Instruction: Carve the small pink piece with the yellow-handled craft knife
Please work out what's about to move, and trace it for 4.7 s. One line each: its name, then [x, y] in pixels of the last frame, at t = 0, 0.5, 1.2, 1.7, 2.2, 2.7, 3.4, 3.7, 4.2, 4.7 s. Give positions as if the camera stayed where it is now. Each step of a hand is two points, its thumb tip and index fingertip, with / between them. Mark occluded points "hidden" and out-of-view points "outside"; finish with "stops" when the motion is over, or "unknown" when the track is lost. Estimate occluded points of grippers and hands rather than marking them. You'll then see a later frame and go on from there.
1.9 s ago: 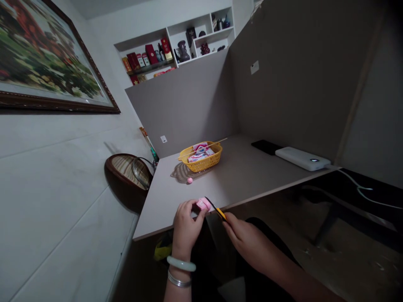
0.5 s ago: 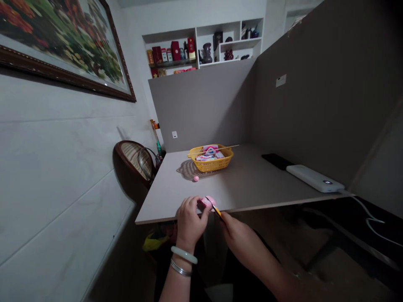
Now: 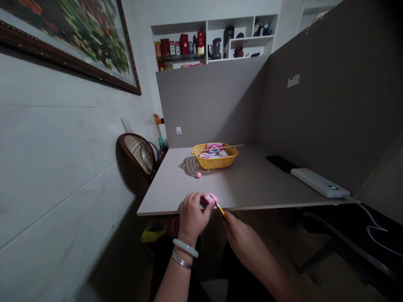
yellow-handled craft knife: [222, 211] [220, 210] [224, 216] [219, 208] [219, 208] [221, 211] [236, 224] [237, 217] [223, 231] [216, 228]
left hand: [210, 203]/[206, 200] [210, 202]/[206, 199] [210, 203]/[206, 200] [210, 202]/[206, 199] [209, 201]/[206, 199] [210, 201]/[205, 199] [211, 201]/[205, 198] [203, 202]/[202, 200] [206, 241]/[226, 262] [197, 237]/[223, 270]
right hand: [225, 222]/[220, 224] [226, 222]/[220, 223] [228, 225]/[222, 228] [224, 221]/[220, 224] [224, 219]/[219, 222] [227, 223]/[222, 225] [241, 237]/[239, 243] [235, 225]/[231, 232] [221, 240]/[216, 242] [218, 238]/[212, 241]

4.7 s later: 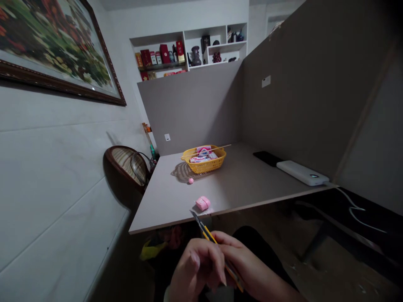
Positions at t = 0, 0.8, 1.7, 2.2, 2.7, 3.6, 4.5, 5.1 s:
yellow-handled craft knife: [210, 236] [220, 210] [216, 214] [214, 214] [218, 218] [219, 221] [215, 216] [214, 214]
left hand: [187, 251]/[218, 281] [201, 207]/[193, 202] [204, 207]/[200, 204] [203, 207]/[199, 204] stops
right hand: [211, 247]/[207, 250] [225, 219]/[222, 223] [223, 224]/[219, 229] [221, 225]/[218, 230] [223, 228]/[220, 233] [225, 230]/[222, 237] [223, 228]/[216, 224] [223, 227]/[216, 227]

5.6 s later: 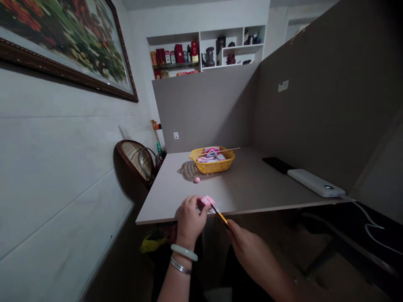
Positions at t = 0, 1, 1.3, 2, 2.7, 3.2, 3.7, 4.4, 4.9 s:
yellow-handled craft knife: [223, 219] [220, 213] [223, 217] [218, 211] [225, 220] [223, 218] [221, 215] [225, 219] [225, 219]

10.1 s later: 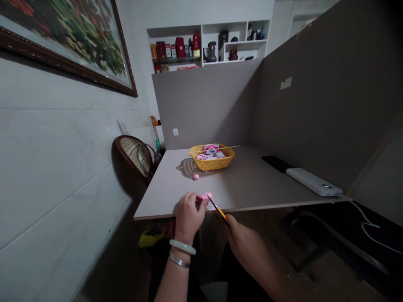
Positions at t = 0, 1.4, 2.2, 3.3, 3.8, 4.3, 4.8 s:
yellow-handled craft knife: [221, 213] [221, 212] [219, 209] [215, 205] [215, 205] [217, 207] [221, 212]
right hand: [229, 226]/[225, 229] [228, 223]/[225, 225] [226, 221]/[222, 220] [224, 216]/[221, 220] [223, 216]/[220, 219] [225, 220]/[221, 220] [228, 222]/[222, 220]

